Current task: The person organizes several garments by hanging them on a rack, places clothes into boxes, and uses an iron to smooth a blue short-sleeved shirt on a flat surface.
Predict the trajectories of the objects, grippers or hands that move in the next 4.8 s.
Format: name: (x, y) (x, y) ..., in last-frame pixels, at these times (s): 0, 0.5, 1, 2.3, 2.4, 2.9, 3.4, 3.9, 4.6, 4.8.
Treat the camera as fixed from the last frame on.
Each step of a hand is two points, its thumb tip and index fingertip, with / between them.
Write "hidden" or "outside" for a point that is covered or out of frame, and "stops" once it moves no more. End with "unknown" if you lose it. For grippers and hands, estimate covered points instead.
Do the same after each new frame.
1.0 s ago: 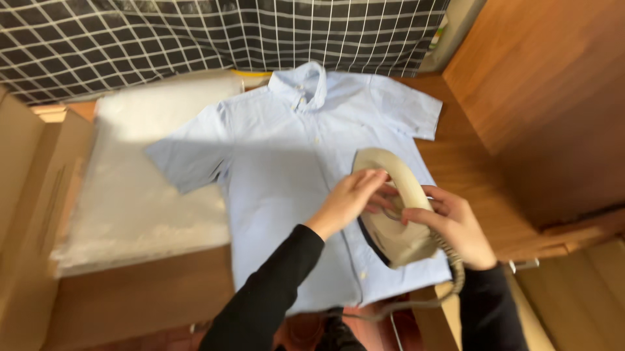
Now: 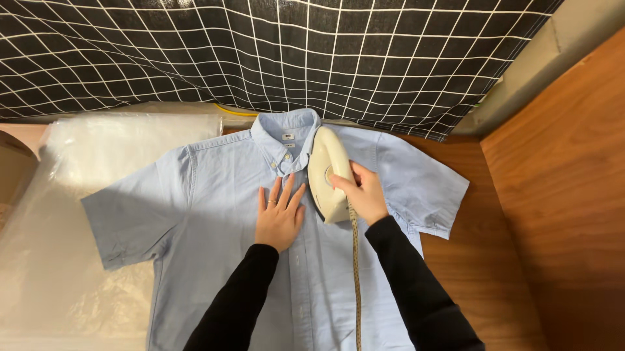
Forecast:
cream corded clothes iron: (329, 175) (373, 175) (370, 172) (409, 187) (434, 198) (463, 214) (432, 200) (384, 176) (335, 246) (318, 270)
left hand: (300, 210)/(301, 188) (297, 206)/(299, 189) (399, 163)/(382, 160) (298, 222)/(299, 205) (298, 223)/(298, 205) (346, 197)/(344, 182) (462, 202)/(441, 190) (391, 172)/(380, 171) (288, 267)/(285, 242) (285, 267)/(285, 243)
right hand: (326, 180)/(332, 169) (378, 172)/(388, 165) (396, 199)/(403, 186) (404, 177)/(413, 173) (435, 184)/(443, 182) (464, 198)/(476, 193) (466, 198)/(459, 199) (431, 207)/(448, 199) (333, 237)/(335, 239) (312, 263)/(311, 251)

